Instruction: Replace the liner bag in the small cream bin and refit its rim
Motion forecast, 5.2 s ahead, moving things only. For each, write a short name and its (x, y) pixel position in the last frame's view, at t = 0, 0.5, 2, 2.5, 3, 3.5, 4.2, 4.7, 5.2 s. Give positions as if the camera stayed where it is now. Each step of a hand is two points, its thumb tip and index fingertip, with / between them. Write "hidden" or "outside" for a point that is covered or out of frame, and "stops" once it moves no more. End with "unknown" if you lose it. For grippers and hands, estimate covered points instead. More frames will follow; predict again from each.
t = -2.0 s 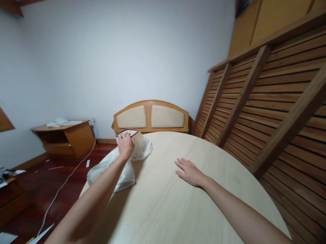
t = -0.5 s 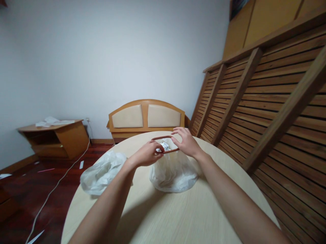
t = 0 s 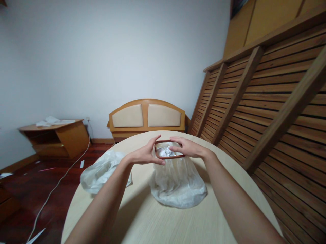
small cream bin: (171, 171) (173, 175) (174, 178) (174, 177) (174, 176) (173, 175) (173, 174) stops
white liner bag with paper scraps: (177, 183) (180, 189) (182, 193) (182, 194) (182, 192) (181, 191) (181, 188) stops
brown bin rim: (170, 149) (170, 151) (172, 153) (171, 153) (172, 152) (172, 149) (175, 145) (177, 141) (188, 134)
left hand: (165, 165)/(163, 134) (169, 167)/(165, 134) (171, 168)/(165, 135) (171, 170)/(164, 135) (171, 170)/(170, 142) (170, 169)/(170, 142) (168, 171)/(163, 135) (171, 162)/(169, 137) (171, 162)/(167, 137)
right hand: (168, 149)/(165, 142) (169, 166)/(164, 144) (170, 168)/(163, 146) (169, 167)/(163, 146) (169, 166)/(163, 144) (168, 164)/(162, 141) unknown

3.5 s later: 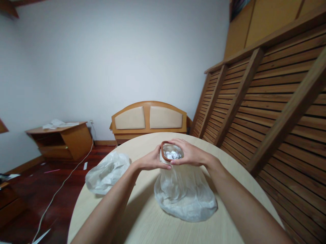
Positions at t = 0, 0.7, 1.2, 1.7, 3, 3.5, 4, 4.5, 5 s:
small cream bin: (175, 176) (175, 174) (175, 173) (176, 172) (171, 161) (170, 159) stops
white liner bag with paper scraps: (183, 191) (183, 188) (183, 187) (182, 186) (176, 174) (175, 171) (177, 172) (175, 172) (170, 164)
brown bin rim: (174, 150) (176, 146) (178, 142) (189, 136) hidden (208, 161) (212, 161) (216, 163) (216, 163)
left hand: (172, 169)/(172, 143) (170, 172)/(165, 137) (174, 163)/(171, 139) (173, 163)/(169, 139) (168, 154)/(166, 147) (167, 153)/(165, 143) (169, 178)/(171, 178) (166, 196)/(167, 191) (165, 181)/(166, 182)

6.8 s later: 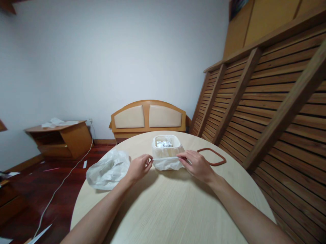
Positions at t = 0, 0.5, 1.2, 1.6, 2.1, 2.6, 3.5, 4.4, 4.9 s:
left hand: (151, 161)/(152, 162) (151, 160)/(152, 161) (152, 166)/(154, 167) (150, 159)/(151, 159) (154, 168)/(155, 168) (150, 158)/(150, 159) (155, 158)/(154, 158) (171, 170)/(170, 167) (173, 176)/(175, 176)
right hand: (179, 159)/(177, 158) (179, 153)/(176, 146) (182, 152)/(181, 151) (184, 152)/(183, 151) (183, 154)/(182, 150) (194, 167)/(195, 163) (197, 149)/(191, 147) (174, 162)/(172, 159) (176, 158)/(173, 150)

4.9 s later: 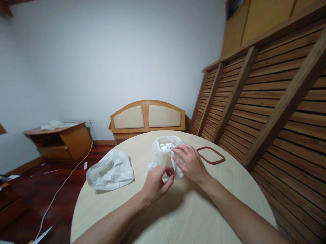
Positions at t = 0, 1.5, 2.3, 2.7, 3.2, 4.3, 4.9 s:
small cream bin: (167, 155) (177, 157) (179, 157) (176, 157) (174, 159) (174, 166) (173, 169)
white liner bag with paper scraps: (165, 156) (179, 163) (174, 158) (171, 158) (173, 156) (171, 153) (169, 158)
left hand: (171, 175)/(173, 175) (160, 172)/(161, 166) (145, 157)/(147, 160) (149, 153)/(151, 149) (166, 168)/(167, 151) (168, 171)/(171, 155) (161, 161)/(165, 158)
right hand: (174, 157)/(171, 149) (191, 150)/(187, 148) (195, 150)/(190, 149) (188, 151)/(181, 148) (183, 151)/(177, 149) (172, 160)/(170, 160) (180, 153)/(177, 151)

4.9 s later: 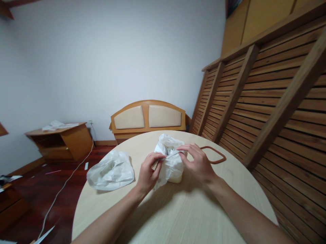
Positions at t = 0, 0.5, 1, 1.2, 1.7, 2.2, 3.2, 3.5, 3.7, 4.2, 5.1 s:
small cream bin: (173, 169) (173, 171) (172, 172) (172, 172) (172, 172) (172, 172) (173, 174) (175, 176) stops
left hand: (161, 161)/(165, 158) (154, 156)/(159, 154) (153, 155)/(158, 156) (153, 155)/(158, 156) (153, 156)/(158, 156) (154, 157)/(159, 155) (160, 160)/(161, 156) (162, 162)/(163, 157) (162, 162)/(164, 157) (163, 162)/(165, 159) (157, 158)/(159, 153)
right hand: (180, 152)/(177, 150) (190, 151)/(189, 152) (187, 158)/(188, 160) (189, 158)/(189, 160) (185, 160)/(186, 161) (186, 160)/(186, 160) (194, 149)/(191, 148) (191, 148)/(184, 144) (181, 156)/(173, 148) (172, 168)/(163, 159) (178, 166)/(176, 166)

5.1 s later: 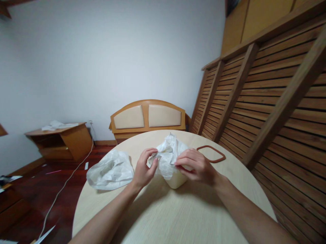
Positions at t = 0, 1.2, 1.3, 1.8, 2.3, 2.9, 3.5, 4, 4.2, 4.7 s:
white liner bag with paper scraps: (169, 156) (167, 154) (167, 153) (169, 151) (171, 148) (173, 150) (168, 154) (169, 151) (171, 149) (167, 153)
left hand: (156, 158)/(158, 152) (150, 154)/(153, 151) (149, 154)/(153, 151) (157, 161)/(159, 155) (162, 167)/(165, 166) (161, 165)/(164, 166) (155, 158)/(158, 157) (164, 138)/(165, 138) (169, 135)/(169, 136) (171, 135)/(162, 137)
right hand: (178, 165)/(175, 165) (174, 173)/(169, 167) (169, 179)/(162, 172) (168, 172)/(168, 174) (170, 164)/(166, 165) (166, 129)/(167, 130) (161, 134)/(159, 135) (167, 135)/(165, 139) (171, 136)/(168, 134) (167, 139)/(165, 138)

